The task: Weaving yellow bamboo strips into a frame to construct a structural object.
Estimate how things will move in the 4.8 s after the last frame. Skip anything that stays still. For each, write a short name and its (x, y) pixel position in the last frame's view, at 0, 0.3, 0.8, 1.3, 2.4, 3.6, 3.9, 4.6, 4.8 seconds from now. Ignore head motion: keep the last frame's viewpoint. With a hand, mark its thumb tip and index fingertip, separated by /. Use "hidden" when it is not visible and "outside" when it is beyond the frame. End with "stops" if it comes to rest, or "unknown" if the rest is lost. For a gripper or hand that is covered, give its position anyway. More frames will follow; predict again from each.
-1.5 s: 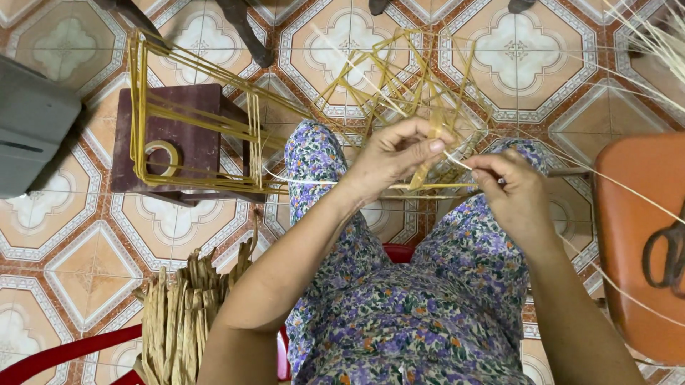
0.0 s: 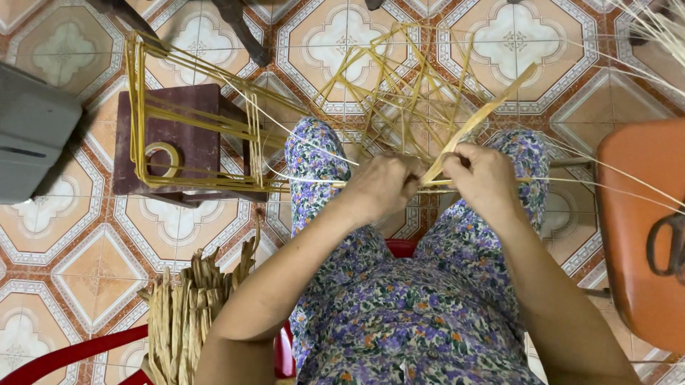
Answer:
short flat fibre strip: (471, 126) (451, 137) (427, 198) (480, 213) (451, 201) (462, 205) (465, 208) (488, 139) (460, 173)
thin white strand: (428, 180) (429, 180) (431, 182) (438, 183) (438, 181) (443, 182) (457, 181) (444, 158) (449, 160)
left hand: (412, 186)/(417, 179) (393, 187)/(428, 163) (407, 193)/(408, 200) (433, 199)/(435, 187) (431, 200)/(436, 185) (473, 179)/(453, 188) (477, 179)/(470, 178) (463, 184)/(448, 169) (460, 179)/(446, 172)
right hand: (449, 158)/(445, 158) (442, 164)/(444, 172) (448, 208)/(442, 204) (486, 190)/(468, 196) (453, 203)/(445, 207) (468, 212)/(463, 218) (477, 225)/(465, 224) (519, 162)/(494, 152) (484, 209)/(475, 194)

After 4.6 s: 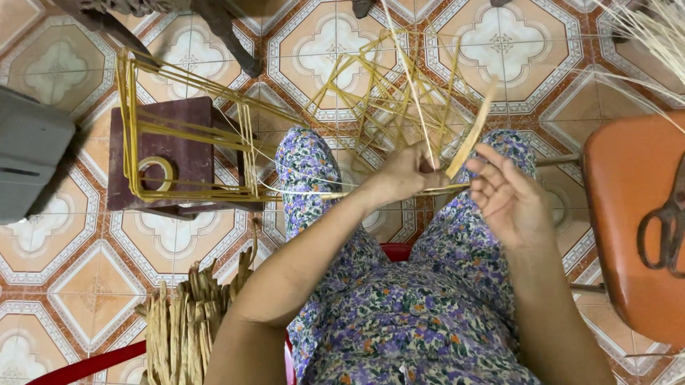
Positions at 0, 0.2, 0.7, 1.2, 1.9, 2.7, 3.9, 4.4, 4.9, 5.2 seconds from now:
short flat fibre strip: (471, 137) (447, 172) (467, 198) (476, 154) (451, 155) (450, 132) (475, 136) (459, 194) (474, 142) (457, 189)
thin white strand: (430, 158) (436, 160) (412, 130) (362, 180) (340, 187) (344, 188) (356, 186) stops
thin white strand: hidden hidden hidden hidden hidden hidden (573, 228) (542, 198) (543, 196) (532, 191)
left hand: (450, 182)/(435, 168) (448, 178)/(434, 171) (442, 176)/(398, 105) (431, 176)/(432, 184) (447, 177)/(441, 186) (443, 182)/(439, 181) (454, 180)/(447, 175) (450, 186)/(451, 191) (459, 179)/(457, 185) (447, 183)/(451, 191)
right hand: (503, 158)/(478, 150) (472, 206)/(463, 191) (484, 201)/(472, 212) (488, 155)/(468, 158) outside outside/(684, 157) (499, 173)/(494, 170) (462, 202)/(463, 201) (513, 180)/(492, 181) (471, 205)/(476, 180)

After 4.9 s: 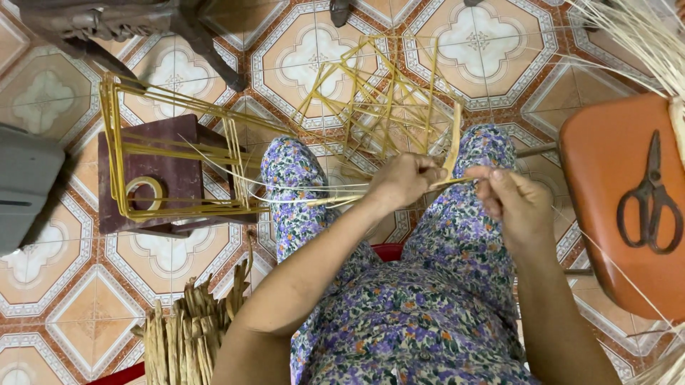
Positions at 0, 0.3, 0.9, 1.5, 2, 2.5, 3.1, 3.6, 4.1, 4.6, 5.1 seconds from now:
short flat fibre strip: (455, 139) (443, 186) (454, 197) (455, 206) (469, 167) (464, 160) (473, 186) (478, 160) (460, 180) (472, 185) (463, 158)
thin white strand: (524, 187) (515, 183) (487, 175) (501, 171) (420, 128) (444, 134) (385, 114) (362, 186) (364, 189) (363, 176) (358, 190)
left hand: (443, 176)/(441, 182) (433, 181)/(437, 188) (476, 181)/(467, 181) (499, 177)/(500, 177) (445, 140)/(445, 142) (460, 176)/(449, 169) (409, 135)/(386, 118) (463, 180)/(463, 175) (456, 175)/(461, 179) (463, 182)/(465, 180) (462, 178)/(456, 181)
right hand: (494, 173)/(474, 175) (458, 201)/(460, 176) (467, 208)/(460, 212) (464, 213)/(455, 216) (496, 180)/(476, 170) (468, 197)/(476, 170) (489, 185)/(485, 198) (497, 151)/(491, 147) (478, 198)/(477, 181) (484, 186)/(473, 186) outside

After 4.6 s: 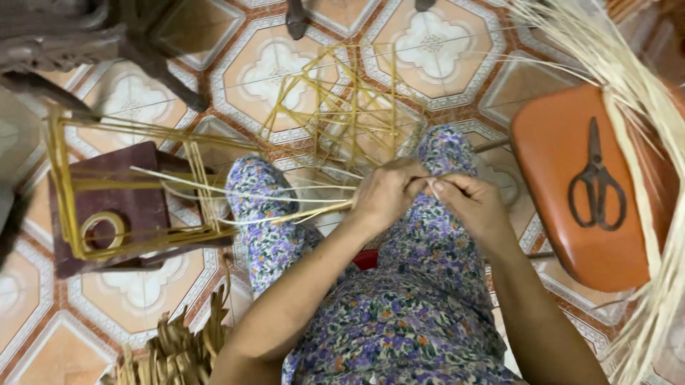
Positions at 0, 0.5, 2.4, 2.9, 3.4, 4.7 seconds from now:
short flat fibre strip: (432, 185) (421, 160) (414, 172) hidden hidden (416, 162)
thin white strand: (326, 188) (324, 202) stops
left hand: (423, 184)/(425, 182) (423, 179)/(418, 183) (414, 181)/(415, 180) (415, 182)/(415, 179) (415, 185)/(416, 182) (412, 177)/(409, 174)
right hand: (443, 185)/(434, 186) outside (550, 104)/(541, 91) unknown

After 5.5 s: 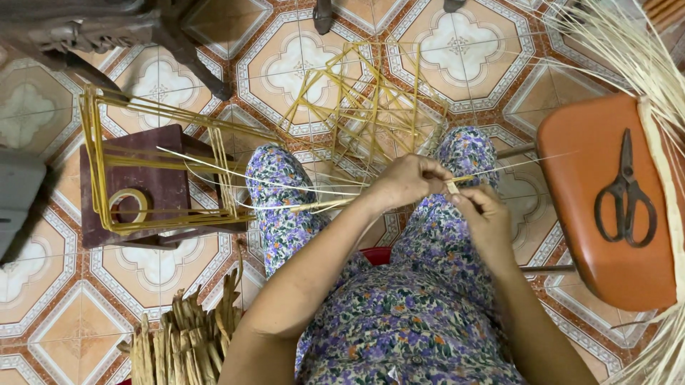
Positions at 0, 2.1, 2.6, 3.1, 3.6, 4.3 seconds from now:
short flat fibre strip: (453, 188) hidden (470, 194) (467, 197) (462, 187) hidden
long flat fibre strip: (667, 192) (638, 129) (632, 215) (631, 202) (621, 190) (626, 187)
left hand: (443, 190)/(451, 183) (461, 171)/(462, 167) (443, 182)/(456, 168) (460, 183)/(460, 180) (455, 182)/(458, 181) (457, 181)/(454, 176)
right hand: (457, 199)/(457, 195) (636, 165)/(628, 164) (540, 193)/(535, 183) (527, 187)/(524, 178) (467, 197)/(471, 191) (486, 197)/(485, 187)

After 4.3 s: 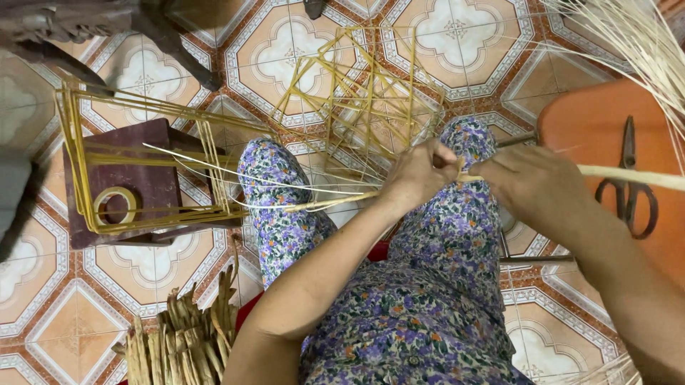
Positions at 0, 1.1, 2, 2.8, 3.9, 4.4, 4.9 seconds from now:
long flat fibre strip: (632, 175) (453, 184) (533, 217) (431, 78) (439, 186) (465, 215) (549, 154)
thin white strand: (471, 169) (479, 163) (484, 158) (495, 150) (483, 139) (463, 128) (461, 170)
left hand: (454, 170)/(450, 165) (450, 181)/(452, 177) (462, 188)/(463, 172) (456, 161)/(453, 162) (466, 163)/(459, 164) (455, 159)/(455, 168) (465, 170)/(455, 160)
right hand: (484, 187)/(482, 177) (454, 200)/(458, 179) (526, 158)/(527, 184) (485, 150)/(483, 148) (491, 141)/(482, 134) (477, 194)/(469, 206) (511, 118)/(483, 114)

